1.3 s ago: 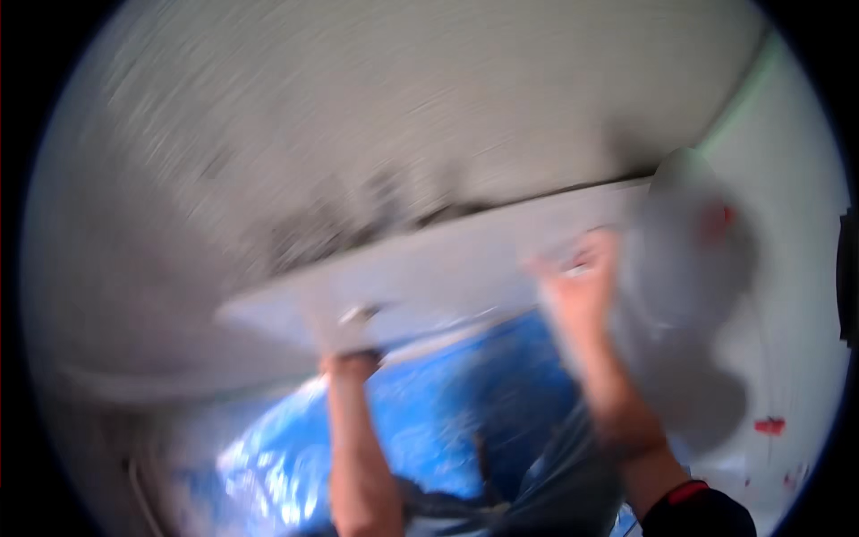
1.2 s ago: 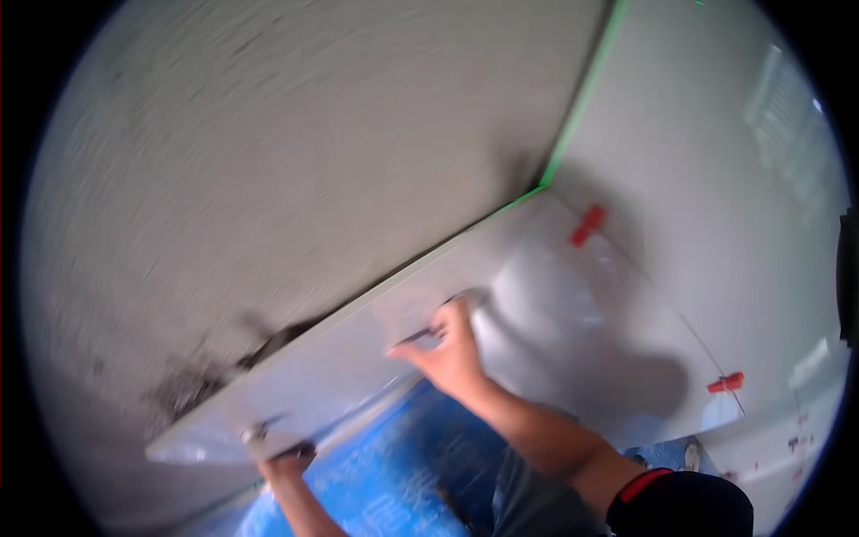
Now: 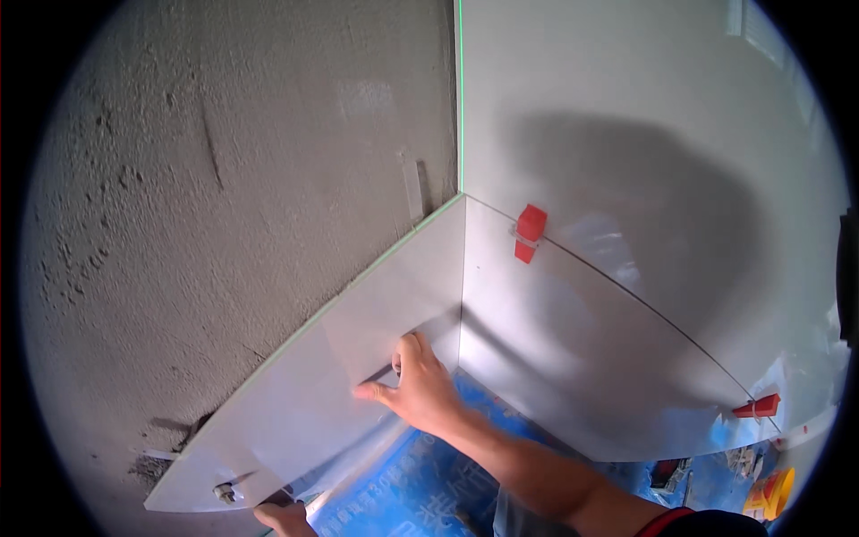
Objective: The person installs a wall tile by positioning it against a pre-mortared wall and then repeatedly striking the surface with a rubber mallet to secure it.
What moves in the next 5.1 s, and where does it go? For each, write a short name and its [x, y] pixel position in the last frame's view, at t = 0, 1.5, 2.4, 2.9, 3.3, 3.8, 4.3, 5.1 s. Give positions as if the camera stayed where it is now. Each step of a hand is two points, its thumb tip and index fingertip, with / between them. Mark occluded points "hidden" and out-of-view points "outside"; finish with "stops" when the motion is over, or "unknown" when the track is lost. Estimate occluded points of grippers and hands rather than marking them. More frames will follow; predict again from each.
left hand: [266, 486]/[262, 481] [282, 524]/[283, 518] [346, 505]/[330, 502] [414, 488]/[401, 477] [370, 502]/[355, 492] [350, 511]/[337, 507] [290, 500]/[289, 493] [314, 495]/[301, 484]
right hand: [357, 394]/[401, 361] outside [510, 500]/[514, 495] [560, 476]/[563, 468] [534, 440]/[540, 434] [524, 449]/[525, 446] [467, 432]/[469, 434] [419, 374]/[425, 377]

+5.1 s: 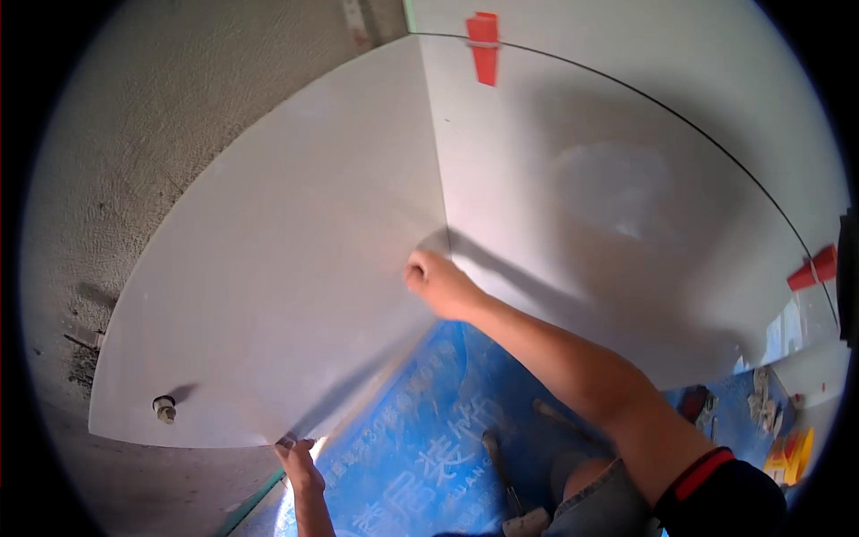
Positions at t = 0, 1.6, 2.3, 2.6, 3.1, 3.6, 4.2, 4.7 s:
white-headed rubber mallet: [514, 499] [452, 489] [347, 420] [323, 415] [318, 420] [347, 372] [299, 373] [314, 392]
left hand: [304, 443]/[292, 433] [224, 431]/[225, 448] [226, 424]/[226, 441] [227, 422]/[227, 440] [231, 416]/[231, 439] [286, 363]/[332, 367] [283, 377]/[326, 365] [276, 378]/[312, 349]
right hand: [410, 282]/[417, 287] [511, 445]/[511, 425] [404, 343]/[411, 306] [394, 359]/[397, 328] [384, 350]/[391, 315] [409, 298]/[407, 255] [391, 277]/[410, 210] [427, 236]/[427, 176]

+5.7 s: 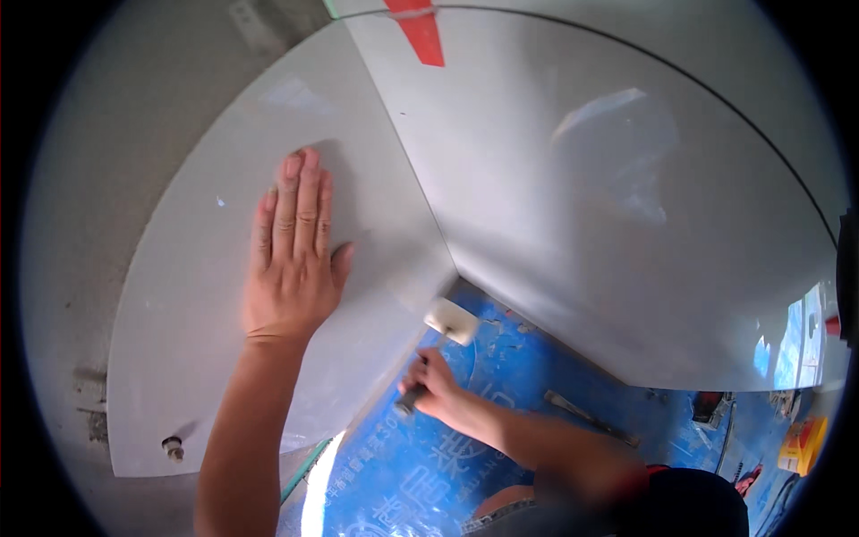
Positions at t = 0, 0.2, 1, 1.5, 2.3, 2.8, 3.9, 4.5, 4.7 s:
white-headed rubber mallet: [442, 338] [451, 345] [439, 359] [419, 269] [417, 219] [341, 301] [328, 291] [407, 271] [428, 260]
left hand: [344, 246]/[317, 171] [341, 248]/[318, 175] [302, 290]/[276, 229] [312, 285]/[296, 224] [316, 271]/[303, 215] [278, 363]/[230, 354] [287, 351]/[248, 330] [289, 351]/[220, 337] [286, 358]/[216, 338]
right hand: [422, 350]/[431, 370] [415, 353]/[428, 371] [431, 392]/[444, 404] [407, 308]/[414, 328] [410, 269]/[422, 294] [352, 327]/[347, 304] [332, 325]/[341, 328] [369, 288]/[377, 309] [380, 286]/[379, 313]

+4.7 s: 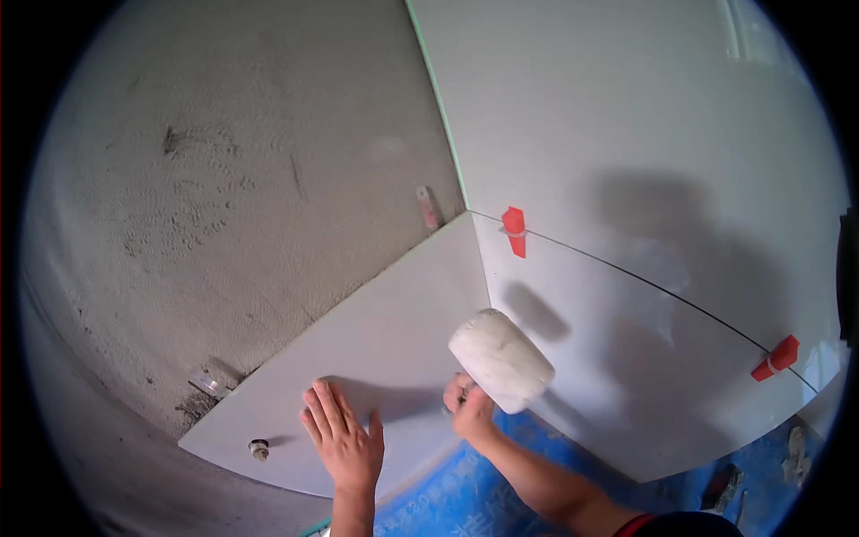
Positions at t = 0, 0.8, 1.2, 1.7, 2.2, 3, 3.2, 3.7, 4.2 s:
white-headed rubber mallet: [494, 368] [473, 335] [515, 357] [460, 351] [440, 421] [445, 443] [418, 453] [411, 429] [421, 419]
left hand: [373, 418]/[330, 387] [382, 410]/[347, 370] unknown
right hand: [461, 379]/[453, 400] [480, 362]/[465, 391] [495, 368]/[471, 392] [459, 375]/[461, 399] [452, 441]/[461, 459] [469, 444]/[494, 419] [436, 434]/[448, 404] [416, 398]/[429, 364] [415, 391]/[429, 340]

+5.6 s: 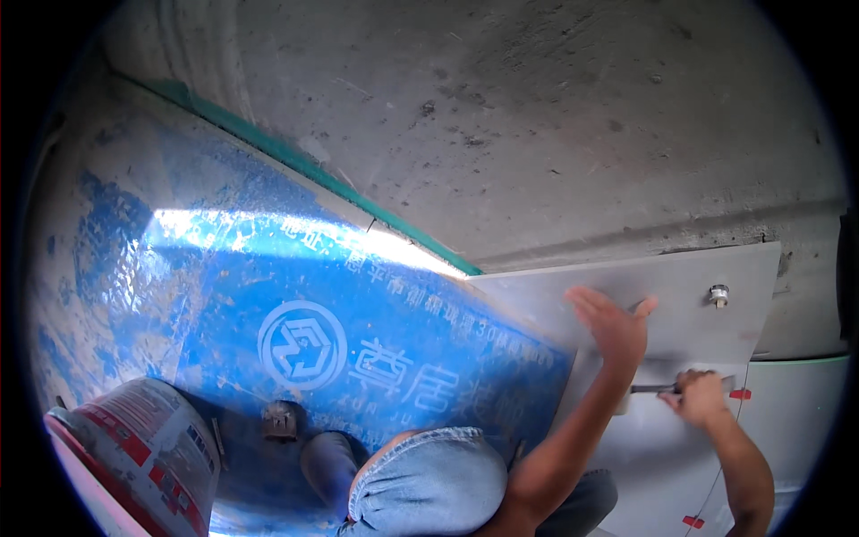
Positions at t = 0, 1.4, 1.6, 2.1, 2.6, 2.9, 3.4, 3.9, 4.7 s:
white-headed rubber mallet: [639, 389] [641, 385] [611, 376] [612, 382] [601, 392] [585, 388] [588, 372] [696, 388] [720, 371]
right hand: [661, 400]/[682, 390] [632, 390]/[652, 387] [631, 388]/[651, 385] [641, 372]/[647, 372] [642, 388]/[652, 385] [632, 380]/[641, 369] [637, 371]/[657, 370] [721, 398]/[743, 390] [742, 390]/[763, 388]

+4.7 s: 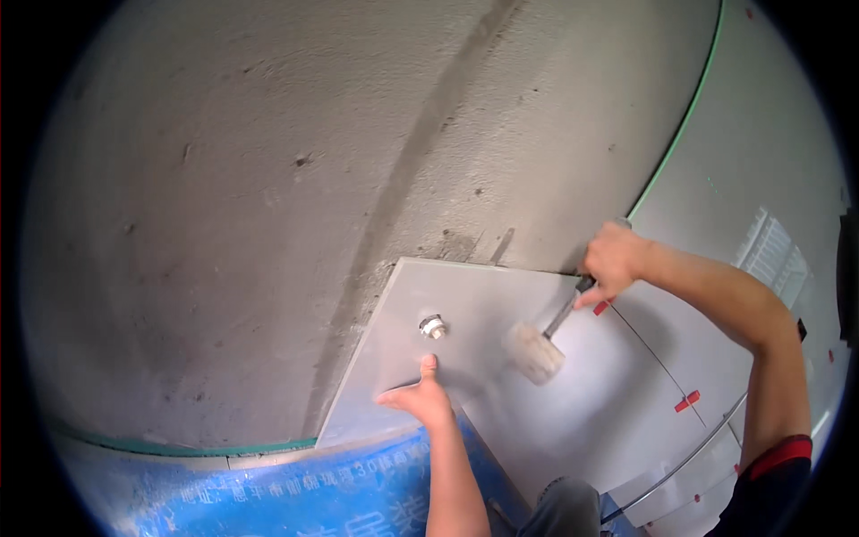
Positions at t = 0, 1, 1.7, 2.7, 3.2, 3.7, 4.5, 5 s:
white-headed rubber mallet: [549, 334] [492, 466] [457, 425] [518, 426] [505, 368] [511, 372] [493, 373] [531, 366]
left hand: [432, 357]/[381, 393] [520, 332]/[532, 306] unknown
right hand: [585, 323]/[609, 292] [493, 472]/[494, 482] [442, 419]/[445, 419] [492, 424]/[490, 433] [491, 374]/[485, 380] [495, 374]/[488, 382] [490, 385]/[477, 396] [533, 377]/[499, 390]

